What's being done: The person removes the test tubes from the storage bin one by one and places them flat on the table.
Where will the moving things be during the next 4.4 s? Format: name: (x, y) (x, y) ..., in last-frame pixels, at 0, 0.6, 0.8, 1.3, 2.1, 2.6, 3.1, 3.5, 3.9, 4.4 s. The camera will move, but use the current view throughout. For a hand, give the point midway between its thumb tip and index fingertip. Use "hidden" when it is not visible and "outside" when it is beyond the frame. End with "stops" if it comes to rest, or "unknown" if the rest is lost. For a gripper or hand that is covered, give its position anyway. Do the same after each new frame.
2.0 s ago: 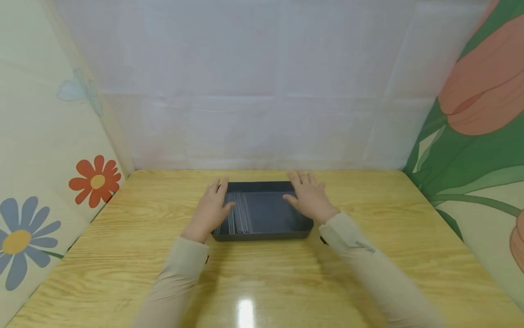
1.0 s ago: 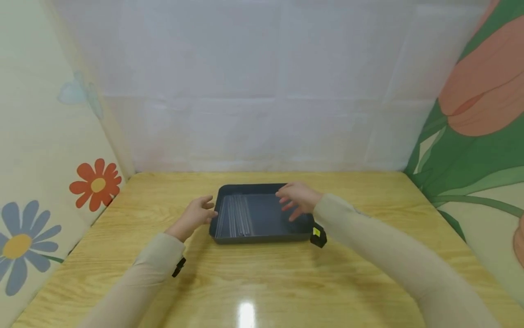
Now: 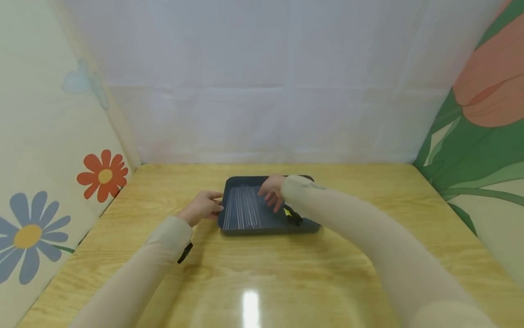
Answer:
clear glass test tube: (257, 208) (257, 208) (257, 208) (258, 208) (263, 208) (267, 205) (279, 201) (287, 198) (294, 194) (301, 192)
right hand: (251, 192) (248, 195) (248, 197) (248, 201) (247, 199) (254, 197) (261, 189) (270, 185) (275, 180) (282, 179)

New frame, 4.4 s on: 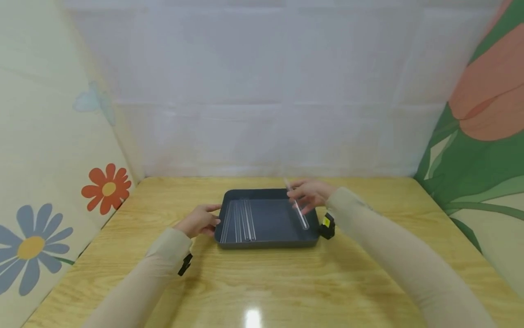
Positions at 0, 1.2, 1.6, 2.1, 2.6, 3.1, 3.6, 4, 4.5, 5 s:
clear glass test tube: (296, 204) (321, 203) (327, 203) (337, 202) (346, 201) (354, 201) (359, 202) (368, 204) (374, 206) (381, 207)
right hand: (279, 191) (303, 189) (311, 188) (321, 187) (331, 187) (339, 187) (344, 188) (353, 191) (359, 192) (367, 193)

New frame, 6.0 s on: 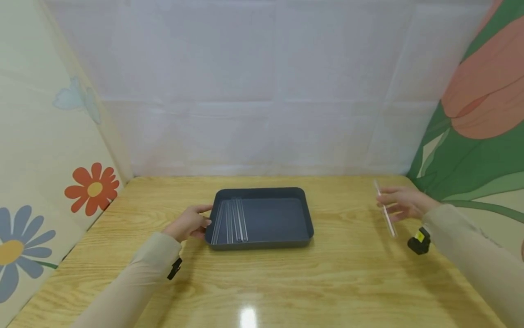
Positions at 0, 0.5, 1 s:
clear glass test tube: (385, 209) (392, 212) (398, 213)
right hand: (371, 194) (377, 197) (383, 198)

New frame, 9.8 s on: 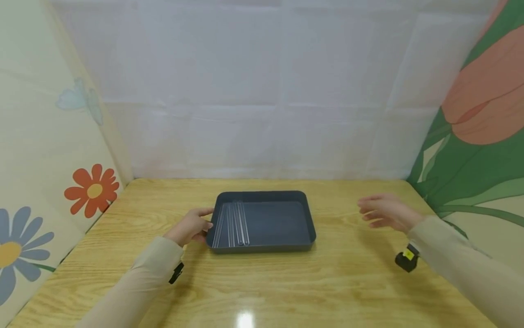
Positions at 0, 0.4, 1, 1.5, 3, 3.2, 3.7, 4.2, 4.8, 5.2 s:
right hand: (349, 203) (336, 202) (320, 201) (310, 202) (272, 204) (266, 206) (254, 204) (248, 206) (240, 207) (237, 214)

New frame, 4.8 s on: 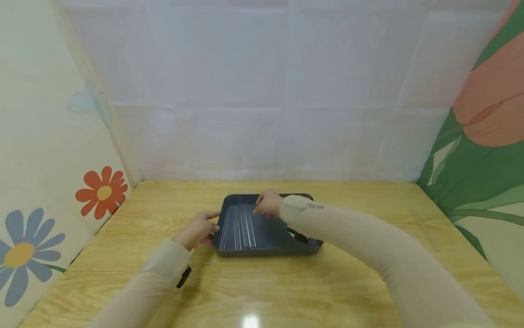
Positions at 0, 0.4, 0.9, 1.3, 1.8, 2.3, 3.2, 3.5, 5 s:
clear glass test tube: (250, 226) (250, 226) (250, 226) (250, 226) (254, 225) (258, 223) (261, 219) (264, 219) (278, 218)
right hand: (246, 209) (243, 217) (240, 214) (240, 214) (241, 214) (243, 218) (246, 211) (248, 210) (261, 206)

